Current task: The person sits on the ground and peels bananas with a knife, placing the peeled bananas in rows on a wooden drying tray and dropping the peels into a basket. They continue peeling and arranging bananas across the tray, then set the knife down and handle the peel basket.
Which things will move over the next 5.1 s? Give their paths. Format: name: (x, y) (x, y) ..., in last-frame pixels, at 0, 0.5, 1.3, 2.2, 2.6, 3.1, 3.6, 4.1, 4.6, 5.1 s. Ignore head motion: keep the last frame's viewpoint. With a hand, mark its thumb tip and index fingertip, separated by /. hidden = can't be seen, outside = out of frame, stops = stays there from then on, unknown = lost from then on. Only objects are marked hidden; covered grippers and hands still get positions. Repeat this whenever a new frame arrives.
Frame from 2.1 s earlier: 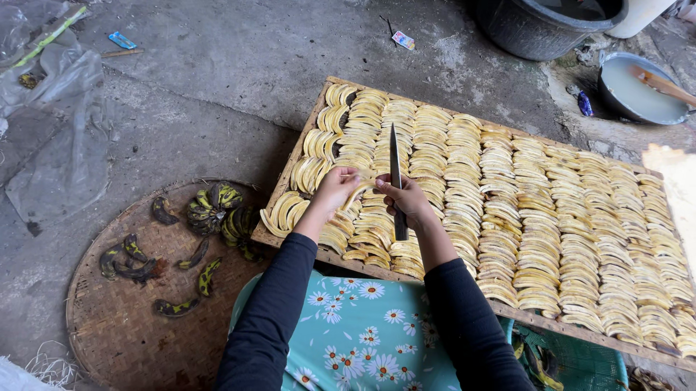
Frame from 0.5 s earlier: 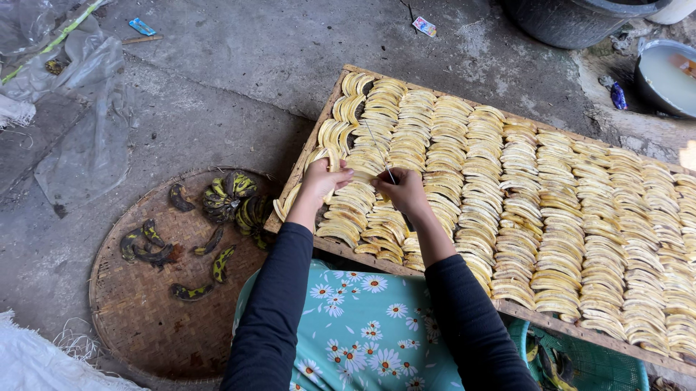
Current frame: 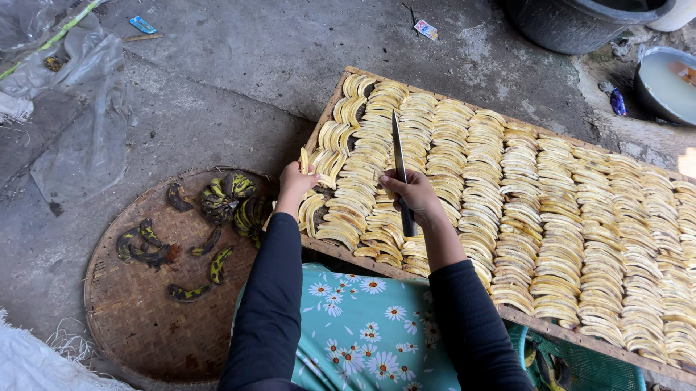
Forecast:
kitchen knife with dark handle: (400, 172) (409, 180) (407, 177) (401, 174) (401, 174) (401, 174) (421, 180) (441, 180) (440, 183) (442, 177)
pale yellow banana slices: (309, 167) (312, 178) (322, 161) (306, 200) (297, 208) (318, 189) hidden hidden hidden hidden
pale yellow banana slices: (388, 185) (396, 194) (391, 186) hidden hidden hidden (388, 181) (418, 162) (424, 179) (428, 177)
left hand: (322, 172)/(314, 167) (312, 171)/(306, 172) (331, 153)/(335, 159) (312, 197)/(301, 204) (315, 205)/(304, 209) (331, 186)/(319, 185) (380, 158)/(390, 152) (421, 165)/(408, 145) (427, 181)/(423, 178) (427, 179)/(423, 182)
right hand: (382, 178)/(381, 179) (390, 188)/(391, 190) (391, 183)/(388, 177) (381, 168)/(385, 169) (383, 171)/(387, 172) (381, 172)/(386, 169) (401, 182)/(399, 182) (421, 182)/(421, 184) (429, 186)/(437, 188) (437, 179)/(445, 183)

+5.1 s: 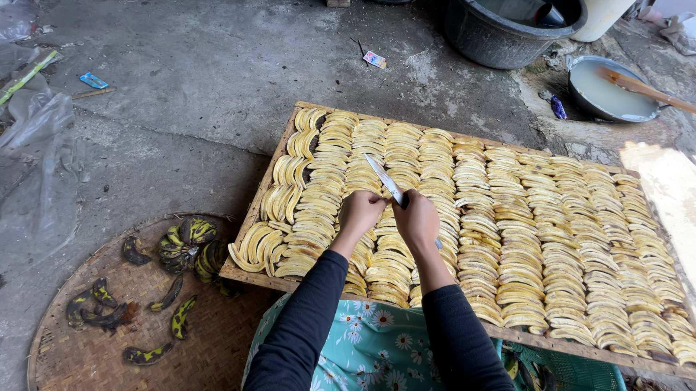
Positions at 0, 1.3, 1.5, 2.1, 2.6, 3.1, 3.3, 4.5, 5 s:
kitchen knife with dark handle: (399, 198) (429, 211) (428, 209) (438, 203) (442, 207) (461, 213) (465, 214) (632, 387) outside
pale yellow banana slices: (386, 200) (306, 172) (307, 177) hidden hidden hidden hidden hidden hidden
left hand: (385, 202)/(382, 204) (306, 170)/(305, 171) (315, 181)/(306, 175) (390, 182)/(391, 169) (413, 197)/(418, 191) (309, 145)/(306, 147) (312, 146)/(309, 148) (528, 186)/(523, 184) outside
right hand: (394, 201)/(404, 203) (413, 207)/(413, 213) (411, 208)/(412, 214) (424, 194)/(421, 198) (426, 196)/(431, 196) (444, 210)/(445, 212) (447, 212)/(448, 214) (608, 370)/(609, 366) outside

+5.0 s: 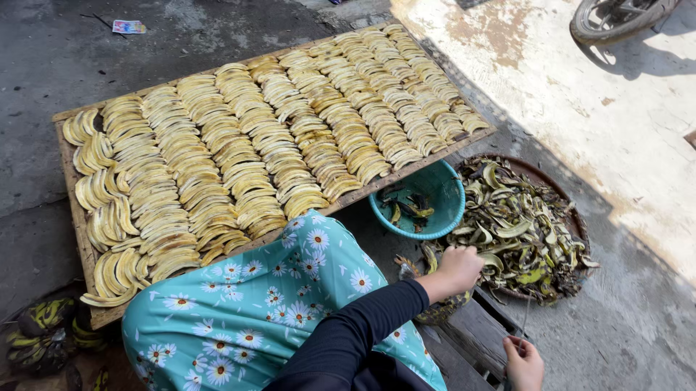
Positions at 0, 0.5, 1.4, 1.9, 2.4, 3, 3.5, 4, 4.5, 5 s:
kitchen knife with dark handle: (521, 340) (471, 338) (460, 331) (468, 321) (435, 279) (511, 277) (480, 287) (451, 250) (448, 235) (477, 253)
small bunch of green-black bananas on a stalk: (437, 291) (437, 291) (437, 291) (437, 291) (423, 291) (436, 304) (439, 309) stops
single small banana: hidden (423, 264) (423, 264) (423, 264) (426, 262) (491, 257) (458, 261) (436, 240) (434, 235) (450, 227)
left hand: (477, 272)/(475, 269) (427, 253)/(427, 246) (401, 253)/(396, 247) (400, 257)/(386, 243) (411, 286)/(405, 260) (424, 283)/(412, 260) (466, 265)/(464, 259) (439, 236)/(440, 222) (436, 231)/(441, 221) (449, 230)/(446, 213)
right hand: (503, 328)/(506, 330) (459, 325)/(459, 322) (448, 316)/(448, 313) (456, 302)/(459, 298) (423, 267)/(438, 268) (482, 271)/(487, 273) (456, 283)/(464, 278) (447, 253)/(469, 233) (444, 240)/(458, 229) (492, 241)/(473, 245)

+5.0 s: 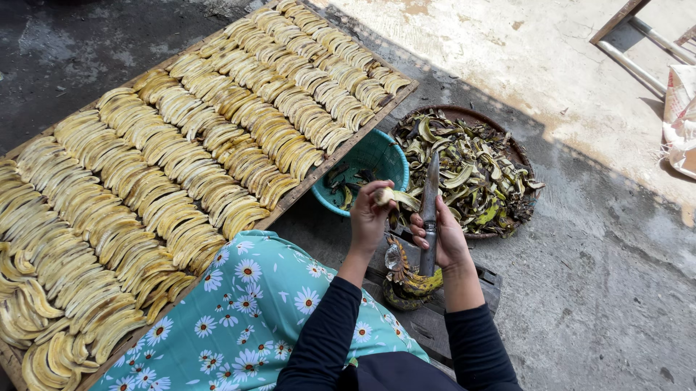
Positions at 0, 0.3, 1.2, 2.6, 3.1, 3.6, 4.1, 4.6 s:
kitchen knife with dark handle: (430, 213) (451, 215) (383, 213) (411, 207) (419, 194) (421, 192) (429, 177) (481, 185)
single small banana: (396, 198) (330, 182) (353, 189) (381, 197) (390, 199) (378, 194) (393, 198) (358, 195)
banana peel: hidden hidden hidden (383, 195) (396, 201) (397, 200) (402, 185) (452, 185)
left hand: (395, 201)/(387, 185) (325, 180)/(311, 172) (368, 186)/(341, 173) (384, 193)/(388, 188) (379, 190)/(387, 186) (386, 195)/(384, 181) (388, 182)/(401, 172) (347, 166)/(339, 158)
right hand: (440, 197)/(424, 206) (463, 200)/(448, 206) (378, 222)/(382, 189) (397, 196)/(396, 192) (409, 192)/(404, 199) (410, 189)/(408, 199) (419, 174)/(415, 183) (471, 179)/(466, 186)

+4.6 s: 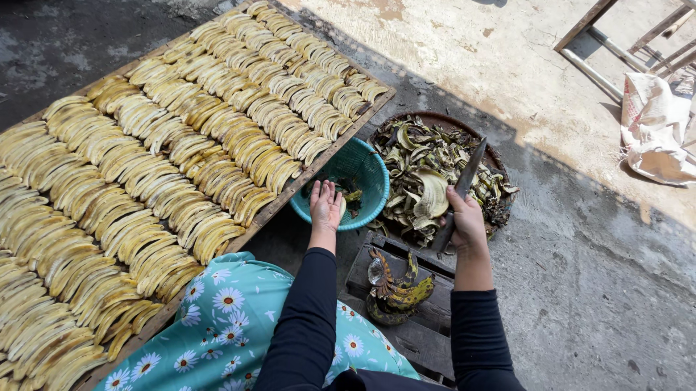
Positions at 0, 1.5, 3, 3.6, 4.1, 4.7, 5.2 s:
kitchen knife with dark handle: (460, 193) (351, 213) (389, 195) (352, 237) (342, 241) (343, 238) (357, 237)
single small banana: (338, 205) (313, 230) (368, 196) (325, 205) (317, 206) (323, 209) (337, 211)
left hand: (326, 176)/(317, 168) (310, 218)/(307, 215) (376, 201)/(372, 185) (310, 181)/(321, 173) (299, 183)/(307, 176) (303, 184)/(313, 180) (323, 184)/(332, 184)
right hand: (451, 187)/(446, 195) (344, 207)/(344, 202) (375, 197)/(383, 189) (355, 235)/(340, 242) (342, 249)/(337, 221) (343, 241)/(339, 214) (348, 230)/(345, 205)

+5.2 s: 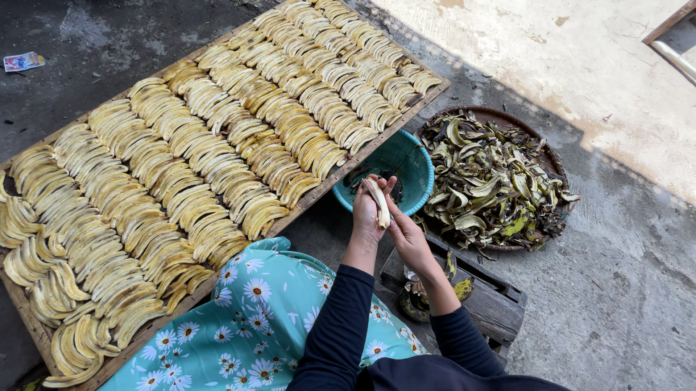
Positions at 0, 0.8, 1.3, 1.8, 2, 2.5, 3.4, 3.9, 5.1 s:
kitchen knife with dark handle: (396, 230) (388, 173) (184, 104) (168, 151) (170, 141) (177, 130) (202, 141) (201, 139) (220, 153)
single small banana: (377, 202) (366, 168) (153, 140) (127, 165) (147, 158) (142, 148) (189, 155) (50, 196) (27, 186)
left hand: (366, 174)/(375, 175) (372, 164)/(378, 163) (151, 131)/(162, 129) (157, 162)/(145, 156) (157, 163)/(142, 157) (154, 143)/(155, 141) (197, 153)/(198, 145) (36, 196)/(34, 198) (51, 181)/(47, 178)
right hand: (387, 222)/(386, 197) (387, 183)/(383, 149) (176, 110)/(168, 97) (142, 162)/(156, 159) (148, 157)/(154, 148) (154, 140)/(161, 131) (187, 148)/(189, 124) (188, 146)/(188, 124) (212, 164)/(207, 146)

